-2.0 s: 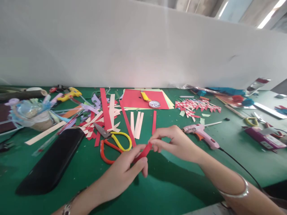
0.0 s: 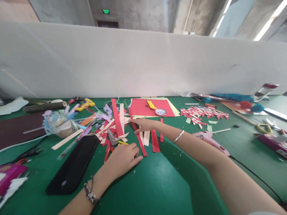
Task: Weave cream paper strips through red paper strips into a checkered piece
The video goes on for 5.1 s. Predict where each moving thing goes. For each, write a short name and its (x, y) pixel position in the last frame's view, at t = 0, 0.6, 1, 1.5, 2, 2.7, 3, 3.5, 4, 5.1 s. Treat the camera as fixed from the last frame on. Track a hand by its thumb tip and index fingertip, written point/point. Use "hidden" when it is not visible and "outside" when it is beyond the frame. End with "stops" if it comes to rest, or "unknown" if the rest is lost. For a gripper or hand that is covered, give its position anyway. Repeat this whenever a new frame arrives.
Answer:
long red paper strip: (138, 135) (138, 137) (154, 143) (161, 147) (159, 156) (156, 149) (156, 152) (157, 151) (157, 148) (158, 136)
scissors with red and yellow handles: (114, 145) (112, 148) stops
left hand: (143, 155)/(136, 159) (138, 143)/(135, 129) (147, 146)/(146, 155) (152, 152)/(145, 164) (155, 159)/(144, 169) (149, 152)/(150, 155) (152, 153)/(152, 162) (153, 155)/(154, 163) (147, 149)/(147, 159) (137, 141)/(136, 150)
right hand: (134, 134)/(128, 122) (138, 129)/(133, 130) (154, 139)/(152, 141) (161, 148)/(164, 153) (156, 164)/(155, 160) (159, 155)/(162, 161) (157, 159)/(157, 160) (158, 155)/(161, 161) (160, 154)/(165, 160) (172, 137)/(175, 147)

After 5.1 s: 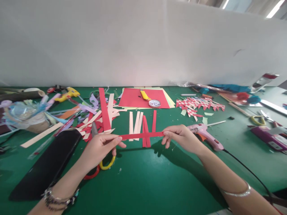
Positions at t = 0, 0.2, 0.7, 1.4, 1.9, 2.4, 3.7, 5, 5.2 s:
long red paper strip: (142, 136) (139, 149) (142, 158) (118, 164) (120, 158) (117, 162) hidden (134, 129) (135, 129)
cream paper strip: (139, 125) (139, 125) (139, 125) (141, 127) (140, 120) (148, 134) (161, 119) (158, 126) (159, 128)
left hand: (123, 138)/(123, 147) (126, 140)/(126, 139) (143, 156)/(143, 169) (127, 137)/(131, 145) (122, 135)/(126, 140) (124, 134)/(130, 132) unknown
right hand: (163, 132)/(165, 143) (160, 139)/(164, 150) (138, 154)/(150, 160) (138, 119)/(136, 113) (135, 110)/(134, 107) (137, 122)/(138, 122) (157, 112)/(159, 115) (150, 108)/(148, 119) (148, 111)/(148, 122)

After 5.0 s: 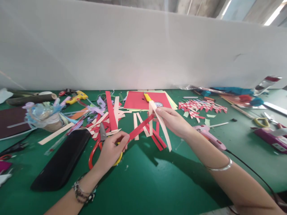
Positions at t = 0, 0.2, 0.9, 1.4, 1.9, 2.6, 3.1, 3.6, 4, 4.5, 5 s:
long red paper strip: (140, 128) (141, 128) (136, 127) (135, 127) (137, 130) (134, 129) (138, 133) (135, 136) (141, 141) (139, 134) (130, 130)
cream paper strip: (163, 125) (163, 127) (155, 133) (152, 128) (151, 127) (151, 124) (150, 137) (152, 136) (153, 141) (151, 152) (135, 137)
left hand: (129, 135)/(128, 144) (130, 136)/(128, 145) (126, 134)/(127, 140) (128, 134)/(129, 140) (132, 135)/(132, 143) (130, 134)/(130, 137) (133, 137)/(131, 139) (136, 139)/(134, 142) (140, 142)/(138, 149) (138, 144)/(139, 145) (129, 134)/(132, 140)
right hand: (156, 108)/(154, 118) (154, 111)/(153, 121) (148, 118)/(149, 122) (145, 123)/(143, 119) (143, 126)/(143, 118) (146, 131)/(143, 119) (142, 130)/(151, 145) (147, 121)/(151, 142) (143, 133)/(153, 152) (134, 146)/(150, 163) (136, 141)/(139, 138)

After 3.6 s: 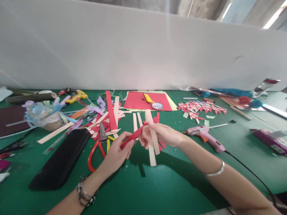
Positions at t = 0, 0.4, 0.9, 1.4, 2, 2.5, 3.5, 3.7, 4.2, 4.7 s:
long red paper strip: (135, 136) (140, 141) (139, 135) (130, 130) (126, 129) (121, 132) (134, 127) (135, 124) (136, 125) (136, 121)
cream paper strip: (152, 136) (153, 141) (150, 152) (135, 137) (131, 144) (131, 157) (135, 140) (134, 139) (135, 142) (137, 145)
left hand: (136, 139)/(133, 142) (140, 142)/(138, 149) (138, 144)/(139, 145) (129, 134)/(131, 140) (130, 132)/(131, 136) (124, 129)/(126, 132) (136, 135)/(134, 144) (134, 135)/(136, 149) (134, 137)/(134, 151) (135, 140)/(133, 153)
right hand: (147, 121)/(150, 142) (143, 133)/(153, 152) (134, 146)/(149, 163) (136, 141)/(139, 138) (135, 145)/(141, 152) (136, 157)/(145, 163) (133, 139)/(136, 145) (133, 139)/(137, 143) (132, 143)/(141, 144) (136, 146)/(138, 142)

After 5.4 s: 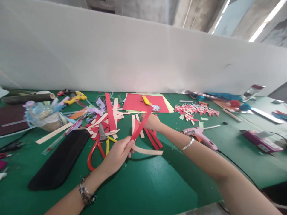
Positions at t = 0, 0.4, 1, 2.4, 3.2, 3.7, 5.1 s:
long red paper strip: (141, 125) (143, 129) (145, 133) (130, 122) (132, 121) (130, 122) (137, 122)
cream paper strip: (147, 152) (149, 164) (148, 169) (134, 170) (137, 169) (137, 162) (141, 155)
cream paper strip: (140, 127) (140, 127) (137, 125) (161, 127) (163, 129) (163, 133) (145, 118)
left hand: (134, 140)/(132, 151) (135, 142)/(131, 154) (137, 145)/(128, 154) (118, 133)/(112, 149) (123, 140)/(115, 152) (126, 137)/(119, 149) (131, 136)/(131, 144)
right hand: (138, 122)/(140, 123) (133, 122)/(134, 119) (133, 118)/(131, 116) (150, 117)/(145, 111) (152, 118)/(148, 110) (151, 120)/(146, 110) (144, 121)/(148, 121)

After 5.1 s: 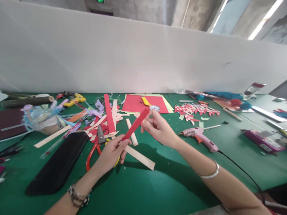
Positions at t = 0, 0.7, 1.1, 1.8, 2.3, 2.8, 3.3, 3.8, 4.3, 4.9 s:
long red paper strip: (136, 124) (138, 125) (134, 122) (132, 123) (132, 127) (132, 127) (131, 128) (139, 129) (143, 127) (146, 128)
cream paper strip: (143, 120) (149, 128) (139, 126) (133, 135) (133, 141) (137, 149) (134, 144) (146, 154) (147, 157) (143, 159)
left hand: (130, 139)/(130, 146) (129, 138)/(130, 147) (128, 137)/(130, 144) (128, 137)/(126, 138) (131, 141)/(130, 140) (130, 141)/(130, 140) (131, 141)/(130, 143) (133, 143)/(131, 143) (132, 141)/(130, 142) (126, 137)/(126, 147)
right hand: (142, 123)/(147, 123) (142, 120)/(143, 127) (139, 126)/(140, 133) (135, 135)/(137, 143) (133, 140)/(136, 147) (133, 142)/(135, 149) (132, 143)/(139, 150) (131, 140)/(130, 139) (130, 139)/(128, 142) (131, 139)/(130, 142)

